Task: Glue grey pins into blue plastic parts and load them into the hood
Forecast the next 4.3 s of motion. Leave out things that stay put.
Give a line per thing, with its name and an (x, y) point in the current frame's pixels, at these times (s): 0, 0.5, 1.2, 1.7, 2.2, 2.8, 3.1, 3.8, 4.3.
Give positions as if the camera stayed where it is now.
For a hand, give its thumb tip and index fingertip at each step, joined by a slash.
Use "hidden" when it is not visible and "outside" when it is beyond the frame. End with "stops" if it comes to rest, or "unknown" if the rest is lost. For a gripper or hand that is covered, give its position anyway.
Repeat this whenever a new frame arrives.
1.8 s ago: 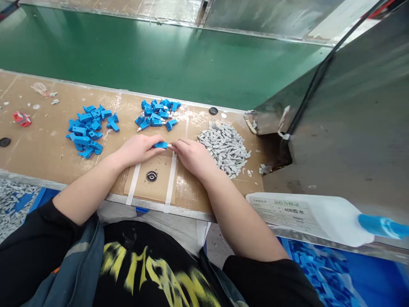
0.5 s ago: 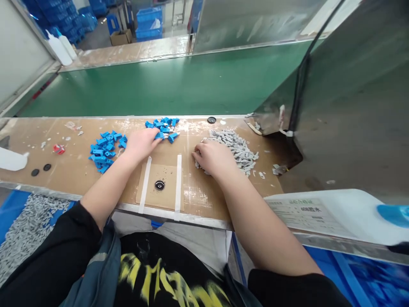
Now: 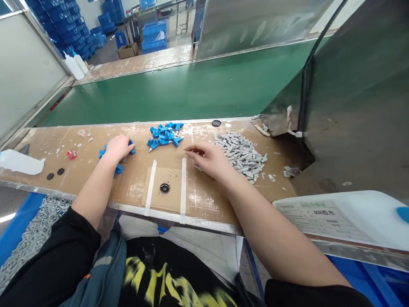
blue plastic part: (130, 144) (164, 143) (158, 147) (160, 149) (161, 149) (163, 152) (166, 156) (170, 157) (169, 158)
small grey pin: (187, 151) (176, 160) (179, 161) (172, 164) (167, 184) (166, 189) (176, 168) (176, 156) (176, 159)
left hand: (134, 145)/(129, 146) (159, 138)/(163, 133) (160, 138)/(161, 148) (158, 137)/(162, 151) (160, 137)/(160, 152) (163, 140)/(161, 155) (168, 145)/(161, 159) (171, 146)/(166, 162) (170, 148)/(162, 160)
right hand: (187, 152)/(184, 152) (176, 161)/(175, 161) (178, 158)/(178, 165) (174, 165)/(168, 164) (173, 186)/(167, 186) (170, 192)/(168, 193) (176, 168)/(177, 169) (175, 156)/(176, 157) (177, 160)/(181, 163)

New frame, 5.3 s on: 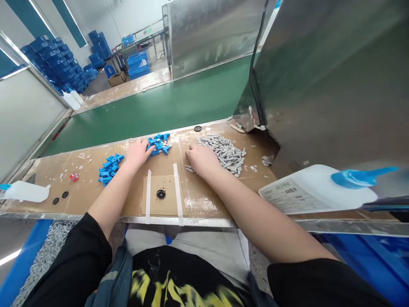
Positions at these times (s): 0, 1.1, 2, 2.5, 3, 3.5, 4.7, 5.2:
blue plastic part: hidden (152, 155) (158, 170) (157, 171) (160, 172) (163, 168) (152, 171) hidden
small grey pin: hidden (164, 186) (165, 167) (163, 170) (168, 171) (167, 167) (154, 177) hidden
left hand: (153, 146)/(148, 147) (157, 153)/(160, 153) (158, 159)/(158, 171) (161, 161)/(158, 172) (161, 164)/(154, 174) (160, 163)/(156, 172) (148, 171)/(147, 165) (144, 157)/(141, 148)
right hand: (193, 156)/(192, 159) (162, 187)/(163, 188) (169, 167)/(170, 166) (168, 174)/(166, 173) (168, 172)/(169, 174) (168, 168)/(168, 169) (195, 150)/(194, 150) (179, 151)/(179, 152)

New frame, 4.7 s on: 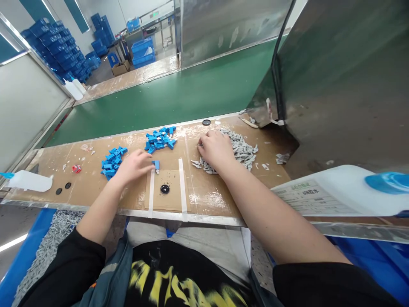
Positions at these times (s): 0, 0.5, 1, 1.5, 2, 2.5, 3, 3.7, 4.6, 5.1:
blue plastic part: hidden hidden (137, 145) (160, 155) (167, 163) (169, 164) (166, 163) (166, 153) hidden hidden
blue plastic part: hidden hidden hidden hidden hidden hidden hidden hidden (120, 149) (151, 145)
small grey pin: hidden (185, 145) (169, 168) (167, 190) (175, 167) (173, 162) (172, 162) hidden hidden hidden
small grey pin: hidden hidden hidden hidden hidden hidden hidden hidden (173, 165) (166, 186)
left hand: (151, 165)/(150, 159) (148, 150)/(145, 141) (138, 148)/(137, 146) (163, 152)/(165, 156) (164, 154)/(162, 165) (166, 156)/(164, 166) (163, 155)/(159, 166) (169, 148)/(164, 156) (125, 151)/(119, 150) (154, 145)/(153, 142)
right hand: (202, 145)/(201, 145) (186, 145)/(185, 146) (170, 169)/(166, 169) (171, 190)/(168, 193) (172, 164)/(178, 171) (172, 159)/(178, 165) (172, 164)/(177, 167) (178, 152)/(179, 154) (172, 164)/(173, 167) (170, 184)/(166, 186)

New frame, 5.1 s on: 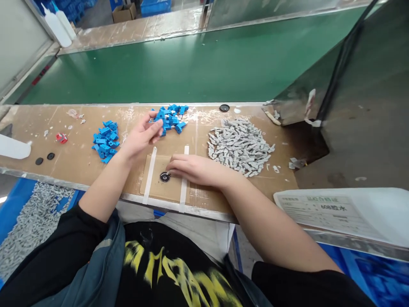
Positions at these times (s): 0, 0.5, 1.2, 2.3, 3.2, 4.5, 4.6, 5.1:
blue plastic part: (157, 122) (166, 137) (172, 145) (165, 152) hidden hidden hidden hidden
blue plastic part: hidden hidden hidden hidden hidden (126, 116) (146, 119) (165, 140)
small grey pin: (167, 173) (163, 178) (181, 145) (170, 153) hidden hidden hidden hidden
small grey pin: hidden hidden hidden hidden hidden (169, 172) (167, 175) (175, 161)
left hand: (163, 122)/(159, 119) (175, 136)/(168, 134) (180, 150)/(178, 146) (165, 132)/(175, 139) (156, 87)/(159, 102) (133, 117)/(131, 118) (149, 115)/(151, 121) (169, 130)/(163, 136)
right hand: (172, 172)/(166, 173) (172, 180)/(163, 181) (183, 143)/(178, 143) (170, 157)/(172, 157) (201, 137)/(198, 141) (173, 174)/(166, 174) (172, 177)/(165, 177) (175, 161)/(172, 163)

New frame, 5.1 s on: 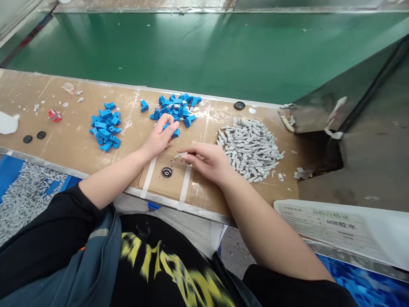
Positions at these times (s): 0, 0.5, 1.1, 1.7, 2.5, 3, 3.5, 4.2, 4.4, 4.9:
blue plastic part: (173, 130) (179, 137) (177, 136) (178, 128) hidden hidden hidden hidden hidden hidden
blue plastic part: hidden hidden hidden hidden hidden (125, 93) (176, 128) (178, 137) stops
small grey pin: (181, 155) (188, 138) (183, 139) hidden hidden hidden hidden hidden hidden hidden
small grey pin: hidden hidden hidden hidden (190, 132) (169, 169) (169, 170) (189, 138) (187, 139) (184, 141)
left hand: (179, 119)/(170, 126) (182, 126)/(176, 132) (178, 129)/(173, 131) (186, 124)/(179, 123) (116, 104)/(110, 101) (129, 99)/(125, 93) (182, 133)/(180, 127) (184, 141)/(183, 138) (182, 143)/(181, 140) (179, 144)/(176, 140)
right hand: (181, 156)/(177, 157) (189, 135)/(186, 142) (183, 141)/(181, 145) (206, 128)/(204, 126) (196, 135)/(190, 135) (182, 166)/(166, 168) (178, 167)/(167, 169) (194, 137)/(187, 136) (188, 142)/(184, 143) (183, 144)/(184, 147)

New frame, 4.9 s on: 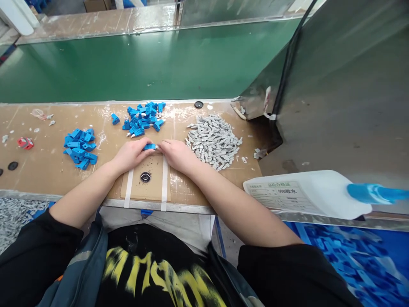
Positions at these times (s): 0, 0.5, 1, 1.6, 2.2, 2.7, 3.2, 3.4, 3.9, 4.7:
blue plastic part: (150, 148) (138, 109) hidden hidden hidden hidden hidden hidden hidden hidden
blue plastic part: hidden hidden hidden (94, 126) (136, 135) (141, 137) (145, 146) (146, 147) (148, 147) (149, 138)
small grey pin: hidden hidden hidden (161, 138) (147, 173) (147, 177) (155, 149) (154, 146) (155, 147) hidden
left hand: (153, 150)/(151, 147) (143, 113)/(139, 109) (110, 107)/(105, 107) (98, 129)/(99, 126) (130, 120)/(142, 134) (145, 128)/(146, 139) (146, 134)/(141, 148) (146, 136)/(142, 149) (147, 139)/(141, 150) (149, 134)/(147, 141)
right hand: (158, 149)/(160, 152) (183, 131)/(182, 132) (189, 129)/(186, 131) (164, 137)/(159, 142) (152, 173)/(149, 173) (152, 180)/(147, 182) (158, 151)/(157, 150) (157, 148)/(157, 148) (156, 150)/(155, 152) (170, 134)/(173, 136)

